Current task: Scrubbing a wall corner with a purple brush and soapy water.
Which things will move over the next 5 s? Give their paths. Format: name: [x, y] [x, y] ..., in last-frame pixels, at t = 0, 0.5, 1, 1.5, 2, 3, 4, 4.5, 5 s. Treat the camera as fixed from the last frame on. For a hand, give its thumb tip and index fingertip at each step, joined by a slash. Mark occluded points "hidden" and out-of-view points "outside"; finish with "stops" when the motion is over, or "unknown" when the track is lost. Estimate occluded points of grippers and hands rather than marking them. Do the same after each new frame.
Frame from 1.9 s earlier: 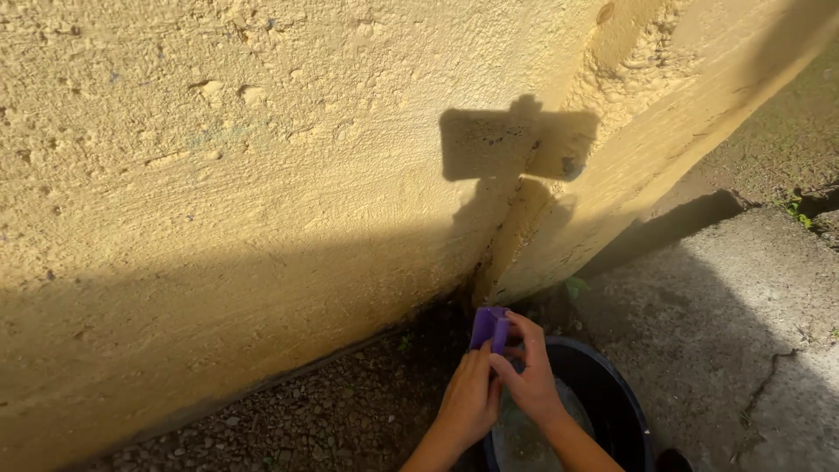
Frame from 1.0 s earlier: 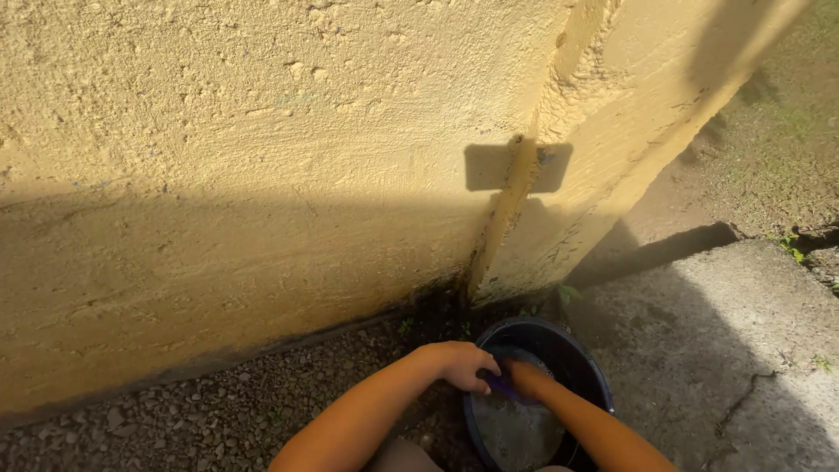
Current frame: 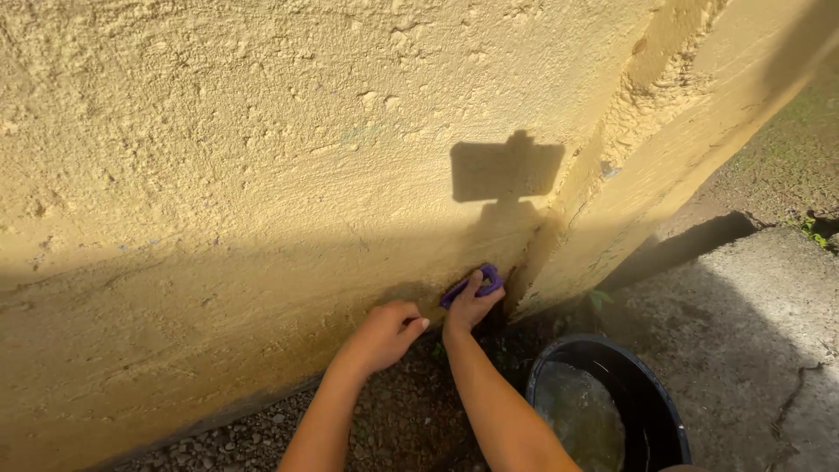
purple scrub brush: [473, 285] [466, 333] [478, 323] [439, 343] [597, 402] [495, 299] [508, 328] [539, 342] [500, 340]
left hand: [424, 321]/[415, 323] [384, 273]/[368, 299] [380, 284]/[364, 308] [383, 287]/[368, 310] [386, 277]/[370, 301] [390, 267]/[373, 294] [466, 352]/[464, 333] [550, 375]/[559, 338] outside/[573, 453]
right hand: [480, 260]/[496, 266] [490, 312]/[482, 313] [493, 315]/[490, 318] [450, 328]/[449, 332] [586, 390]/[586, 393] [482, 345]/[480, 337] [489, 357]/[485, 351] [585, 341]/[576, 326] [536, 369]/[529, 350]

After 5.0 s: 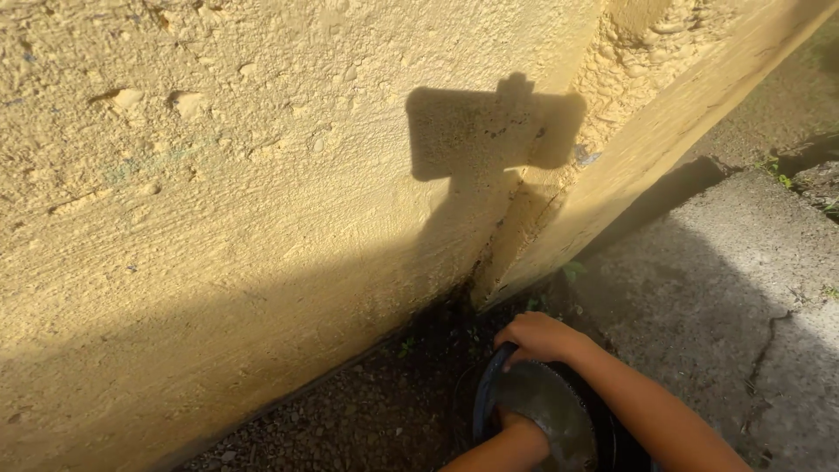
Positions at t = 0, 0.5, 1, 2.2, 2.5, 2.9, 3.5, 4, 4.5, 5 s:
purple scrub brush: [465, 344] [434, 341] [472, 325] [535, 415] [482, 378] [426, 339] [439, 312] [445, 312] [437, 317] [456, 311]
left hand: [558, 469]/[559, 444] [433, 357]/[436, 348] [477, 321]/[481, 324] [513, 431]/[509, 409] [571, 464]/[568, 454] [428, 366]/[422, 365] [433, 339]/[435, 323] [440, 332]/[440, 321] [442, 331]/[441, 319] [464, 330]/[459, 327]
right hand: [510, 370]/[500, 347] [512, 371]/[495, 347] [517, 366]/[502, 344] [511, 351]/[499, 344] [496, 343]/[485, 335] [513, 355]/[499, 338] [511, 349]/[493, 339] [509, 356]/[493, 345] [511, 352]/[493, 339] [503, 348]/[491, 336]

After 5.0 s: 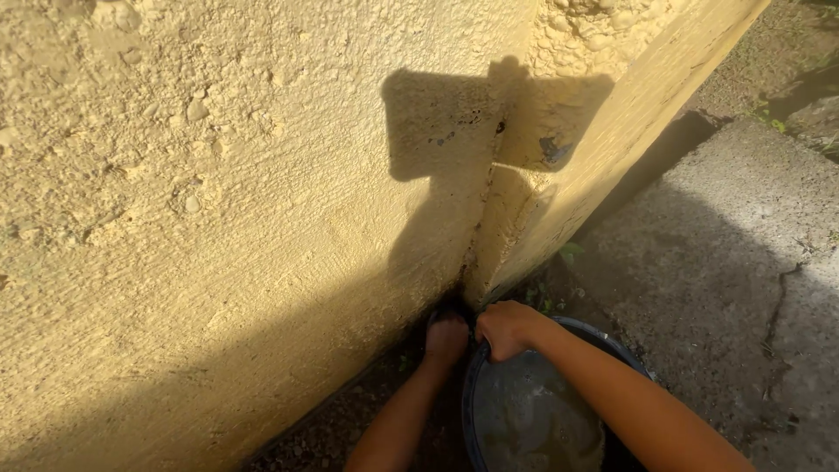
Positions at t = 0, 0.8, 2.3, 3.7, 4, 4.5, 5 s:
purple scrub brush: [448, 315] [433, 334] [453, 309] [424, 333] [587, 432] [465, 318] [443, 334]
left hand: [458, 335]/[453, 331] [448, 348]/[442, 347] [459, 325]/[457, 320] [441, 349]/[433, 358] [562, 446]/[554, 436] [471, 357]/[474, 347] [456, 345]/[448, 340]
right hand: [499, 360]/[485, 346] [500, 364]/[489, 351] [514, 372]/[498, 360] [512, 359]/[497, 343] [503, 366]/[486, 350] [507, 364]/[494, 350] [514, 362]/[499, 349]

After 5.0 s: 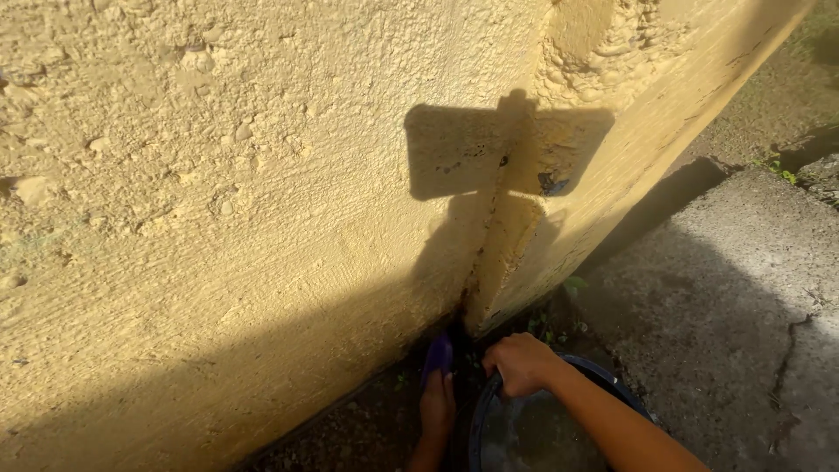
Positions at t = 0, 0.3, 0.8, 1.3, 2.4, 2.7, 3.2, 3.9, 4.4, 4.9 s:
purple scrub brush: [438, 358] [419, 350] [427, 338] [460, 414] [389, 366] [418, 337] [392, 370] [418, 347] [379, 363] outside
left hand: [450, 370]/[443, 364] [432, 360]/[424, 357] [428, 362]/[421, 357] [468, 438]/[455, 432] [404, 377]/[398, 367] [422, 359]/[418, 350] [407, 378]/[403, 368] [423, 366]/[418, 357] [392, 384]/[387, 372] outside/[533, 469]
right hand: [506, 391]/[492, 377] [508, 387]/[491, 373] [496, 387]/[483, 368] [497, 380]/[478, 360] [507, 385]/[491, 372] [506, 388]/[491, 375] [508, 386]/[492, 373] [514, 387]/[494, 376] [506, 386]/[488, 373] [499, 379]/[482, 363]

